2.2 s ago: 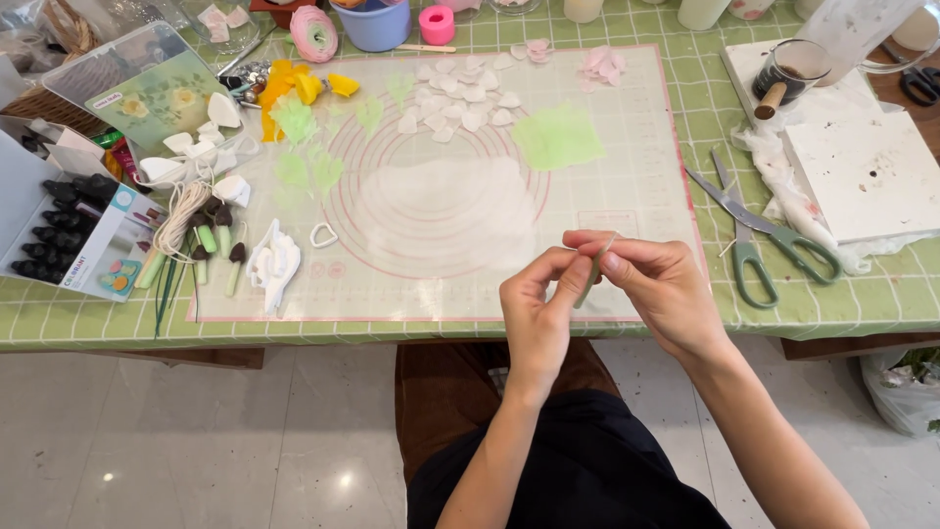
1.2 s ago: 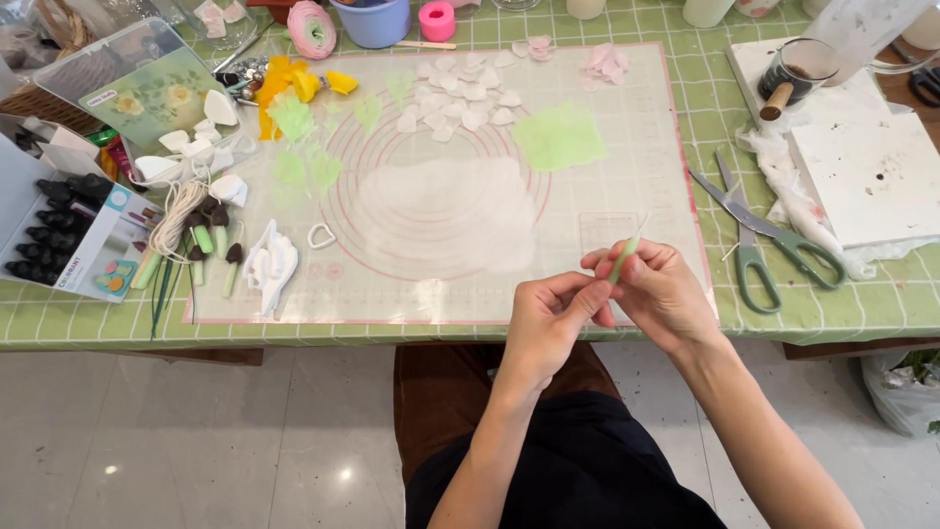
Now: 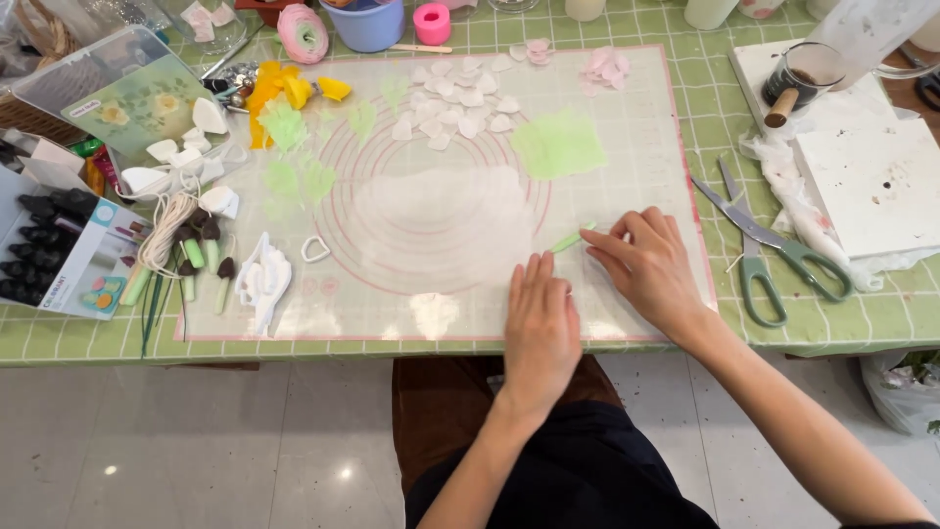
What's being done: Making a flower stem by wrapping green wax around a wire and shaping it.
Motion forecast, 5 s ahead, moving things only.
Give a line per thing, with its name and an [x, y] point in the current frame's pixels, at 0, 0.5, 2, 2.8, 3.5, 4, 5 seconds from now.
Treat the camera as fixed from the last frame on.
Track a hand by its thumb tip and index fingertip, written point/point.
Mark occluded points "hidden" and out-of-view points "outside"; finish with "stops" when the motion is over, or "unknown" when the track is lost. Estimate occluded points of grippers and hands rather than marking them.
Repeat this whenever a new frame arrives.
long green wax stem: [570, 240] hidden [599, 229] [604, 232] hidden hidden hidden
left hand: [565, 295]/[564, 279] [573, 238]/[587, 225] [583, 256]/[587, 222] [584, 259]/[588, 224] [588, 244]/[595, 200] [596, 246]/[601, 211] [599, 243]/[600, 210]
right hand: [595, 254]/[587, 233] [596, 236]/[593, 225] [596, 265]/[596, 252] [600, 258]/[601, 251] [613, 236]/[607, 207] [611, 236]/[605, 217] [608, 235]/[603, 219]

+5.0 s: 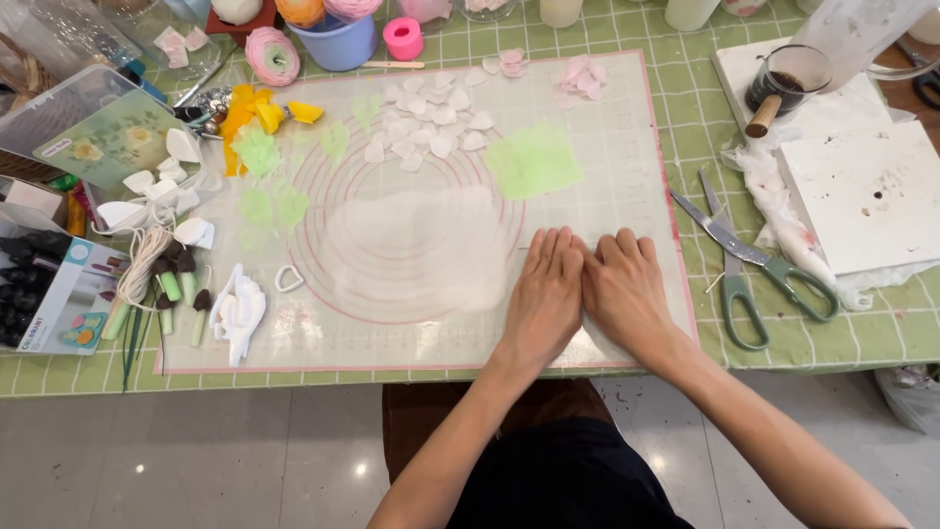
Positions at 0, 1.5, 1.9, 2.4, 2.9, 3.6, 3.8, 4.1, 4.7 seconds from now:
long green wax stem: hidden [541, 315] [538, 353] [548, 358] [559, 363] [567, 422] [561, 429] [558, 426] [562, 354]
left hand: [573, 276]/[572, 242] [543, 313]/[554, 311] [543, 365]/[552, 355] [561, 398]/[554, 381] [553, 373]/[581, 370] [549, 398]/[593, 434] [548, 402]/[596, 435] [547, 401]/[598, 425] [542, 362]/[580, 389]
right hand: [583, 265]/[578, 248] [557, 331]/[537, 337] [557, 365]/[534, 375] [558, 377]/[536, 359] [590, 338]/[555, 329] [591, 393]/[577, 373] [587, 400]/[576, 384] [582, 399]/[564, 379] [591, 332]/[551, 322]

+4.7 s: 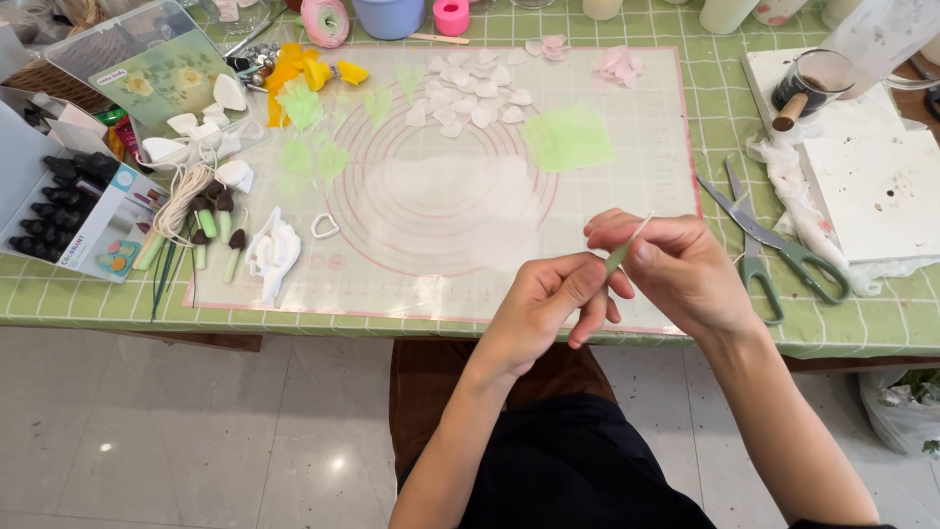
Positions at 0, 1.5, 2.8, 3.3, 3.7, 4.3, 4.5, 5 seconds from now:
long green wax stem: [613, 263] [621, 189] [616, 210] [614, 213] [629, 218] [632, 213] [625, 218] [614, 227]
left hand: [597, 263]/[625, 297] [620, 200]/[623, 198] [608, 219]/[618, 218] [619, 222]/[608, 202] [587, 208]/[598, 233] [638, 219]/[627, 220] [632, 228]/[620, 219] [604, 236]/[614, 233]
right hand: [641, 243]/[603, 237] [646, 170]/[626, 171] [643, 187]/[620, 192] [643, 189]/[631, 189] [660, 193]/[651, 191] [656, 192]/[649, 197] [647, 193]/[640, 198] [633, 214]/[619, 213]

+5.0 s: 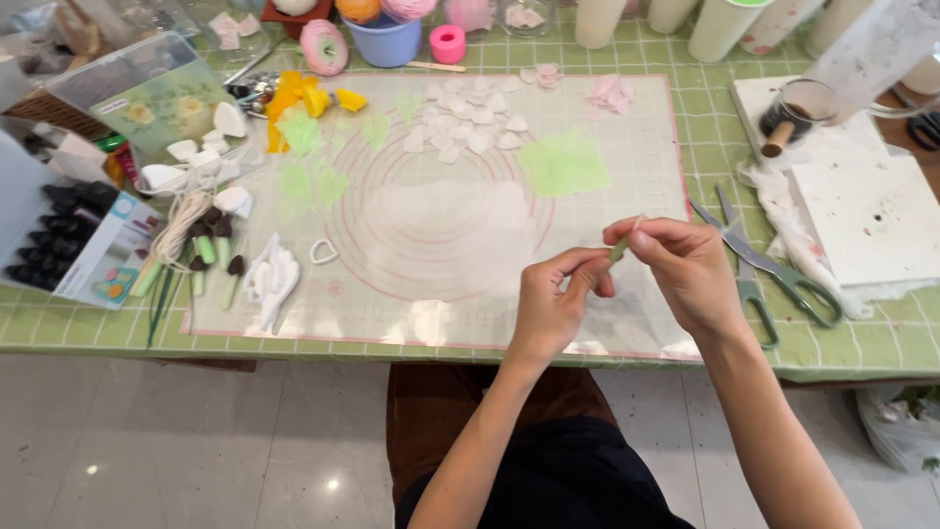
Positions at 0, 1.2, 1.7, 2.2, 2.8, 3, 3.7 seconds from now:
long green wax stem: [615, 253] hidden [103, 278] [428, 255] [451, 261] [401, 255] [243, 239]
short green wax stem: [144, 279] hidden [54, 310] [382, 255] [432, 259] hidden hidden
left hand: [606, 262]/[615, 258] [152, 290]/[143, 280] [102, 308]/[86, 304] [403, 274]/[404, 258] [439, 271]/[447, 256] [332, 236]/[329, 223] [249, 244]/[233, 246]
right hand: [634, 240]/[620, 238] [617, 248]/[601, 250] [575, 257]/[558, 259] [447, 218]/[428, 204] [470, 222]/[452, 218] [503, 229]/[488, 208] [612, 229]/[595, 222]

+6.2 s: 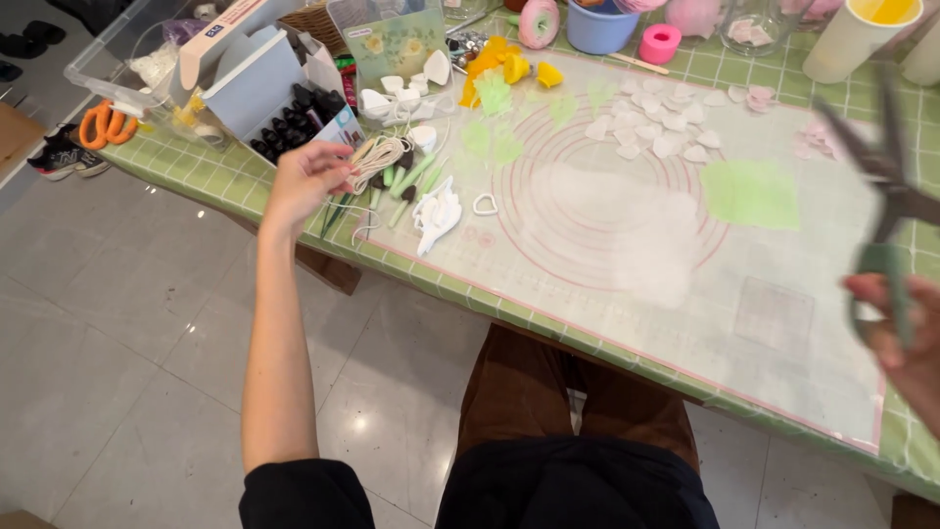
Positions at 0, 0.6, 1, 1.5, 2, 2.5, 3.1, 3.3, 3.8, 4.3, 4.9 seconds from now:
green-handled scissors: [895, 198] [444, 254] [370, 202] [369, 203] [414, 217] [616, 254] [855, 328] [899, 336] [917, 316] stops
piece of white string: [350, 215] [318, 242] [308, 253] [304, 255] [428, 237] [577, 216] [671, 262] [701, 276] [773, 312] [829, 230] [931, 204]
left hand: [346, 172]/[351, 152] [327, 160]/[334, 171] [341, 185]/[349, 188] [336, 189]/[343, 189] [322, 176]/[310, 157] [583, 219]/[574, 213] outside outside [836, 259]/[827, 244] [734, 188]/[738, 131] [741, 178]/[735, 144]
right hand: outside/[902, 298] [492, 264]/[474, 322] [394, 210]/[404, 265] [385, 217]/[418, 260] [426, 283]/[483, 253] [628, 317]/[687, 270] [871, 395]/[932, 387] [924, 399]/outside [868, 302]/[863, 293] outside [907, 251]/[921, 236]

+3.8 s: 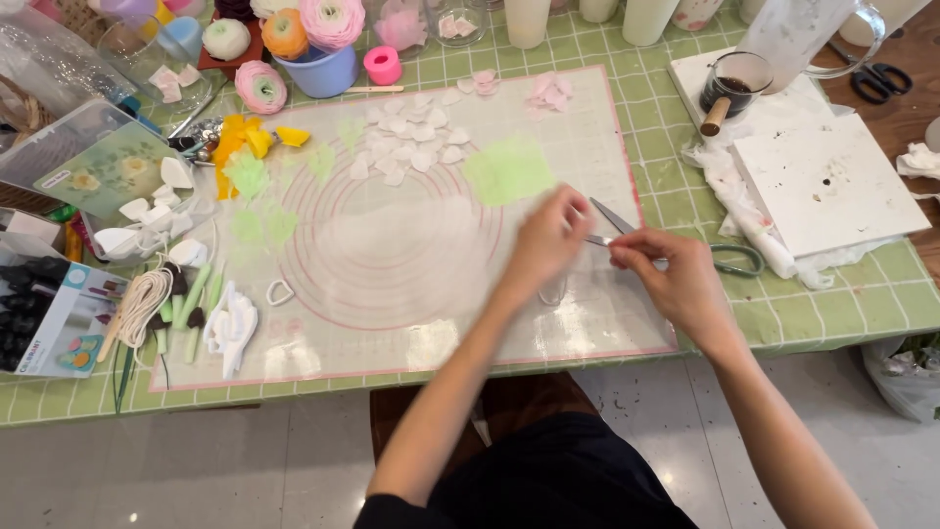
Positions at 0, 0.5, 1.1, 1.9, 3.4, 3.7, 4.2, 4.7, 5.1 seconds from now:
green-handled scissors: [643, 248] [643, 248] [643, 248] [662, 242] [591, 304] [592, 301] [647, 307] [615, 306] [611, 300]
green wax sheet: [508, 170] [515, 173] [515, 170] [529, 255] [534, 229] [527, 224] [513, 239] [542, 247] [545, 241]
piece of white string: [558, 294] [576, 196] [616, 158] stops
left hand: [589, 220]/[579, 210] [508, 179]/[488, 129] [508, 168]/[492, 140] [525, 248]/[515, 236] [501, 237]/[507, 217] [499, 235]/[504, 213] [485, 240]/[465, 193] [519, 235]/[515, 200] [515, 230]/[507, 205]
right hand: [620, 251]/[616, 244] [642, 136]/[649, 120] [627, 197]/[633, 177] [718, 283]/[725, 280] [611, 371]/[617, 363] [621, 369]/[623, 363] [707, 365]/[698, 370] [663, 369]/[662, 368] [653, 362]/[659, 361]

